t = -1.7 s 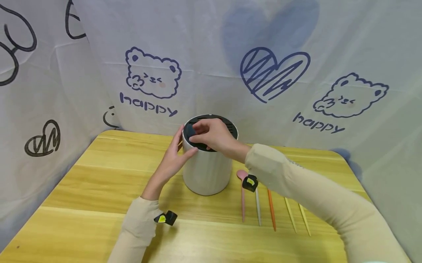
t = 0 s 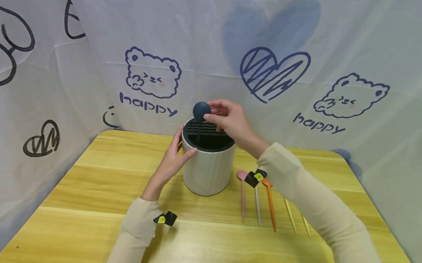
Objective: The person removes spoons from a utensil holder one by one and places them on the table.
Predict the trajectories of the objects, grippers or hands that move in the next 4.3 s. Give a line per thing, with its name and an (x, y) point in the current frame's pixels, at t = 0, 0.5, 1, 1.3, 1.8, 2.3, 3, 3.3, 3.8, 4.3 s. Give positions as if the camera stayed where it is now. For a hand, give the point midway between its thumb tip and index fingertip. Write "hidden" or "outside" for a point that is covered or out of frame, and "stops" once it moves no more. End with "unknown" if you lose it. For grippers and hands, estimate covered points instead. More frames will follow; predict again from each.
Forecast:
dark blue spoon: (200, 126) (208, 115) (216, 102) (217, 112) (225, 124) (230, 139) (239, 157) (249, 164) (259, 174) (270, 181)
right hand: (204, 113) (215, 96) (225, 81) (224, 87) (229, 101) (229, 117) (236, 133) (244, 139) (255, 150) (263, 158)

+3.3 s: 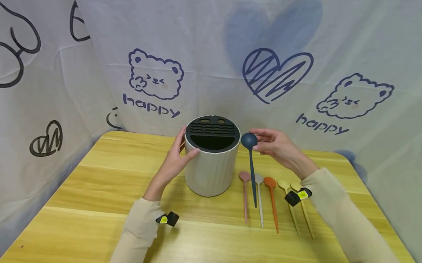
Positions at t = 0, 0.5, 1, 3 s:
dark blue spoon: (252, 164) (261, 175) (273, 182) (320, 205)
right hand: (247, 139) (258, 151) (266, 159) (307, 182)

